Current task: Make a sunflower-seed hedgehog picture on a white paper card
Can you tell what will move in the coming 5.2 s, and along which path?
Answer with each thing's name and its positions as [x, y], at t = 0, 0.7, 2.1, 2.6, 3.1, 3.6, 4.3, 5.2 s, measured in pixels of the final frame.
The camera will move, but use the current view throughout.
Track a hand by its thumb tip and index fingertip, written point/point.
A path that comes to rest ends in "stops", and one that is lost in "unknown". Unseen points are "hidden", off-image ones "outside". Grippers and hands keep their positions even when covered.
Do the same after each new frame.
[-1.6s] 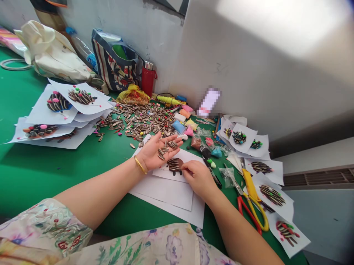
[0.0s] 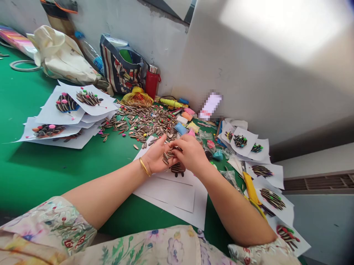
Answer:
striped sunflower seed: [169, 150] [185, 166] [183, 168] hidden hidden hidden hidden hidden
striped sunflower seed: hidden hidden hidden hidden [180, 151] [184, 164] [182, 166] [185, 164]
right hand: [174, 149]/[171, 148] [188, 167]/[187, 170] [186, 169]/[185, 173] [181, 160]/[177, 161] [183, 153]/[179, 154] [189, 167]/[185, 168] [186, 167]/[181, 168] [189, 165]/[185, 166]

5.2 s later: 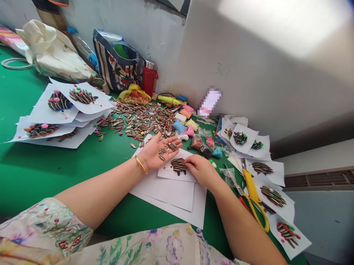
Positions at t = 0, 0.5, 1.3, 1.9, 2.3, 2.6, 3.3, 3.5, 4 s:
striped sunflower seed: [184, 163] [186, 164] [184, 164] [187, 166] [186, 167] [186, 167] [188, 169] [193, 169] [191, 168]
right hand: [188, 163]/[183, 165] [189, 164]/[186, 165] [187, 164]/[184, 167] [192, 167]/[189, 169] [192, 171]/[189, 170] [191, 171]/[189, 172] [193, 170]/[192, 172] [198, 170]/[197, 173] [195, 169]/[195, 171]

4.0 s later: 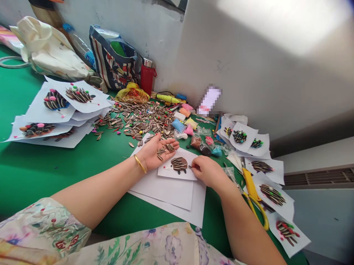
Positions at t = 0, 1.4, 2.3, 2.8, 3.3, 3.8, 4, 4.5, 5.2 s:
handful of sunflower seeds: [165, 150] [165, 150] [165, 150] [166, 150] [170, 160] [171, 155] [166, 150] stops
striped sunflower seed: hidden hidden hidden hidden [171, 159] [189, 153] [189, 154] [185, 159] [182, 159]
left hand: [160, 134]/[173, 139] [160, 134]/[174, 139] [160, 134]/[174, 139] [160, 134]/[174, 138] [170, 140]/[186, 147] [165, 137]/[181, 142] [160, 134]/[175, 137] stops
right hand: [194, 168]/[194, 170] [189, 167]/[186, 168] [189, 167]/[185, 168] [189, 166]/[185, 167] [176, 163]/[171, 161] [193, 154]/[189, 155] [194, 157]/[190, 156] [189, 160]/[185, 161] [186, 160]/[182, 163]

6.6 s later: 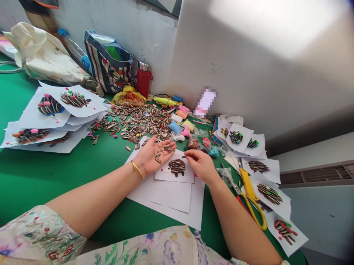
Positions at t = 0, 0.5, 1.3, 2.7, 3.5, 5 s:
striped sunflower seed: hidden hidden hidden [183, 151] [180, 159] [185, 153]
left hand: [156, 137]/[171, 140] [156, 137]/[170, 140] [157, 138]/[171, 141] [158, 137]/[173, 140] [155, 139]/[168, 141] [130, 107]/[133, 105]
right hand: [187, 156]/[183, 154] [186, 160]/[181, 159] [184, 161]/[179, 162] [187, 155]/[183, 154] [185, 159]/[180, 160] [189, 155]/[183, 154]

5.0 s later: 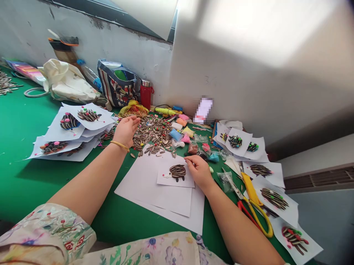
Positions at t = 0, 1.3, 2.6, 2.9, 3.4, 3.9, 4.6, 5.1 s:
handful of sunflower seeds: hidden hidden [143, 137] [148, 139] [150, 142] [145, 140] [161, 150] [172, 167]
left hand: [135, 119]/[137, 118] [154, 129]/[155, 127] [147, 129]/[145, 129] [150, 132]/[149, 132] [153, 134]/[154, 134] [136, 131]/[146, 130] [164, 146]/[169, 138] [173, 150]/[187, 156]
right hand: [188, 160]/[183, 160] [187, 161]/[182, 161] [187, 161]/[182, 161] [187, 161]/[182, 160] [187, 161]/[182, 161] [187, 161]/[182, 161] [185, 160]/[179, 158] [180, 162]/[176, 161]

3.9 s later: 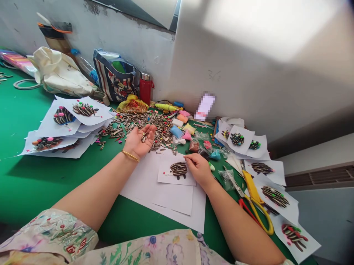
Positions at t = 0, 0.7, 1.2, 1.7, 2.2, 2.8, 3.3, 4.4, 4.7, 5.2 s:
handful of sunflower seeds: [145, 136] [162, 147] [174, 164] [160, 150] [161, 152] [162, 152] [162, 152] [176, 164] [165, 153] [164, 153]
striped sunflower seed: hidden hidden [176, 160] [188, 160] [187, 165] [186, 165] [185, 164] hidden hidden hidden
striped sunflower seed: hidden hidden hidden hidden hidden hidden hidden [184, 159] [193, 163] [188, 167]
left hand: [135, 127]/[146, 126] [165, 143]/[170, 134] [175, 147]/[189, 154] [157, 140]/[166, 139] [158, 141]/[166, 141] [159, 141]/[167, 141] [159, 141]/[168, 141] [170, 146]/[186, 151] [157, 139]/[172, 140] [158, 139]/[171, 141]
right hand: [188, 159]/[183, 159] [187, 158]/[181, 156] [182, 160]/[178, 159] [193, 161]/[190, 161] [191, 165]/[188, 166] [189, 165]/[186, 166] [189, 165]/[185, 166] [188, 160]/[182, 158] [197, 165]/[192, 164] [192, 168]/[189, 169]

